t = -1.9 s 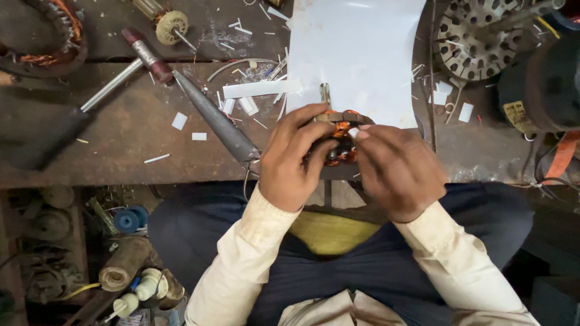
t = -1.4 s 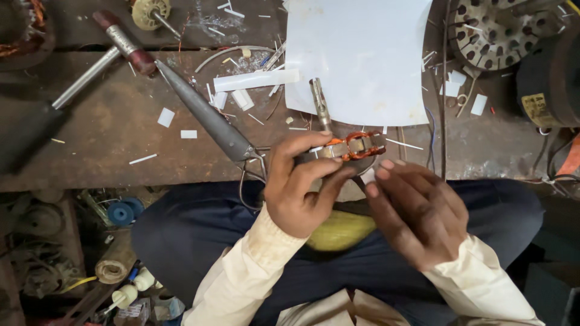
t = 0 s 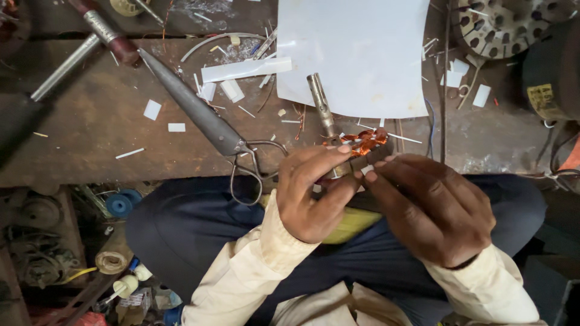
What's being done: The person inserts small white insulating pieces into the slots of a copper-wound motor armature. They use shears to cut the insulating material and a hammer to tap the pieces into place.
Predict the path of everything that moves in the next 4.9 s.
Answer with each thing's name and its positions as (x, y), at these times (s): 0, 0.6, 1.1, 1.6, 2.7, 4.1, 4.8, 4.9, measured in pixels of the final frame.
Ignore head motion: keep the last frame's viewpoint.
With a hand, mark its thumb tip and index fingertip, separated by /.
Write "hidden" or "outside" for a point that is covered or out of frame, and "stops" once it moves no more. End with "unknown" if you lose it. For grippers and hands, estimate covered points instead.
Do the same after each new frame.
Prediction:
copper-wound motor armature: (349, 151) (343, 150) (339, 156) (337, 159) (324, 131) (333, 137) (342, 134) (343, 133)
small white insulation piece: (367, 169) (358, 157) (356, 163) (355, 166) hidden hidden hidden hidden
left hand: (349, 179)/(351, 177) (345, 172)/(317, 161) (348, 171)/(312, 165) (344, 174)/(339, 145) (322, 155)/(312, 101) (340, 154)/(342, 107) (333, 144)/(334, 142) (329, 145)/(333, 143)
right hand: (377, 180)/(371, 170) (364, 173)/(374, 144) (363, 168)/(373, 157) (359, 169)/(375, 160) (341, 152)/(367, 107) (363, 138)/(371, 136) (354, 147)/(366, 147) (354, 146)/(367, 147)

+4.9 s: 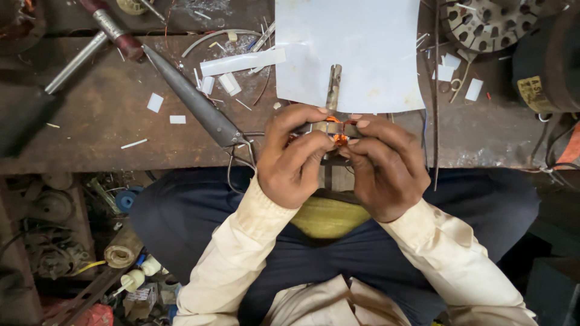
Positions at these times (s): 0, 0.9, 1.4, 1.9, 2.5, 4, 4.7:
copper-wound motor armature: (334, 131) (331, 149) (307, 165) stops
large metal shears: (217, 125) (206, 130) (201, 133) (207, 138) (344, 205) (280, 169) (282, 166)
long white insulation strip: (243, 62) (243, 62) (243, 62) (243, 62) (230, 60) (271, 123) (240, 100)
left hand: (322, 143)/(324, 140) (325, 135)/(320, 118) (78, 93)/(71, 85) (80, 92)/(73, 83) (211, 73)/(186, 42) (226, 152)/(221, 134) (233, 140)/(230, 127)
right hand: (345, 144)/(355, 143) (344, 132)/(354, 127) (240, 160)/(229, 134) (257, 172)/(237, 139) (341, 250)/(336, 194) (284, 225)/(283, 181) (287, 210)/(283, 179)

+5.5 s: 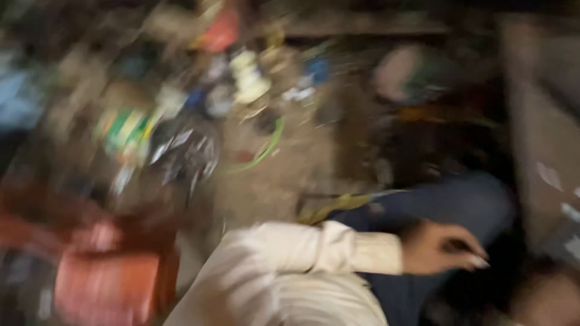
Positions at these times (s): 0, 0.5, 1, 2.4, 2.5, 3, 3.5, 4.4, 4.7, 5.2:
small white insulation piece: (482, 264) hidden hidden hidden hidden outside outside outside outside outside
left hand: (480, 262)/(482, 257) outside outside outside outside outside outside outside outside outside

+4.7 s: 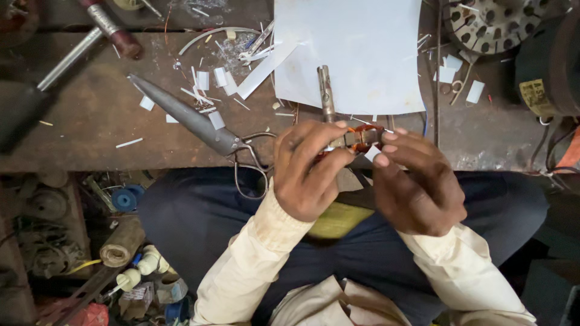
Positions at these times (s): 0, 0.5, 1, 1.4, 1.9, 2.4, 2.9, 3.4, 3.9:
copper-wound motor armature: (349, 140) (351, 152) (351, 155) (352, 154) (358, 155) (360, 155) (360, 149) (344, 142) (345, 144)
small white insulation piece: (372, 153) (364, 164) (368, 168) (370, 165) (374, 160) (375, 160) (366, 156) (358, 151) (359, 153)
left hand: (331, 156)/(344, 150) (337, 170)/(346, 159) (341, 164)/(348, 162) (344, 167)/(349, 164) (359, 168)/(360, 167) (362, 171)/(361, 166) (366, 175)/(359, 165) (350, 157)/(329, 153) (354, 158)/(333, 156)
right hand: (377, 152)/(384, 160) (372, 168)/(370, 168) (373, 169)/(376, 170) (374, 169)/(382, 165) (381, 168)/(378, 162) (383, 164)/(384, 161) (386, 162)/(381, 155) (370, 157)/(376, 140) (371, 155)/(383, 153)

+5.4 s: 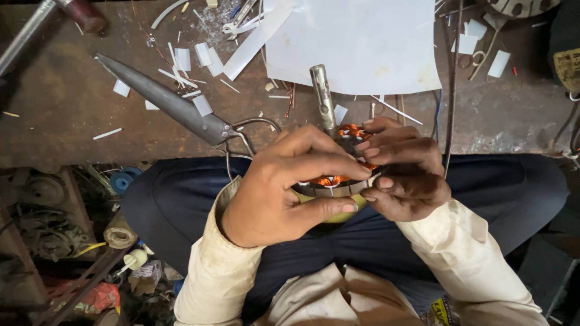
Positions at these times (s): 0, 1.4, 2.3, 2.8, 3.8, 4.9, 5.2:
copper-wound motor armature: (337, 168) (323, 131) (329, 160) (342, 165) (345, 164) (337, 160) (330, 133)
left hand: (348, 210)/(362, 173) (330, 162)/(318, 121) (342, 181)/(344, 152) (350, 191)/(357, 165) (348, 190)/(357, 163) (344, 180)/(349, 153) (335, 154)/(334, 114)
right hand: (360, 200)/(384, 186) (348, 137)/(372, 110) (347, 178)/(363, 165) (360, 187)/(367, 176) (360, 186)/(374, 176) (356, 184)/(373, 174) (354, 159)/(377, 110)

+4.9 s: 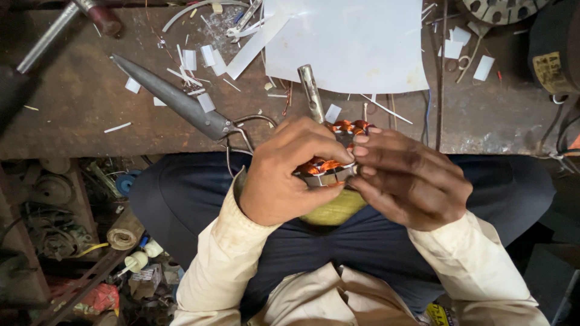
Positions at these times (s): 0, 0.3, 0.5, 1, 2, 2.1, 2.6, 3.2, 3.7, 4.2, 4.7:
copper-wound motor armature: (333, 161) (327, 137) (325, 126) (335, 114) (343, 131) (348, 142) (344, 150) (340, 155) (343, 151) (348, 119) (350, 108)
left hand: (340, 181)/(343, 153) (331, 155)/(329, 117) (335, 145)/(322, 108) (341, 137)/(339, 90) (337, 149)/(338, 115) (333, 163)/(334, 130) (336, 176)/(358, 123) (332, 183)/(355, 135) (335, 180)/(356, 130) (346, 131)/(339, 107) (341, 117)/(342, 104)
right hand: (352, 185)/(367, 176) (350, 162)/(371, 116) (353, 131)/(367, 104) (361, 117)/(378, 107) (355, 145)/(364, 143) (353, 155)/(371, 152) (367, 171)/(373, 153) (363, 178)/(368, 166) (360, 173)/(372, 161) (371, 131)/(377, 123) (372, 112)/(374, 105)

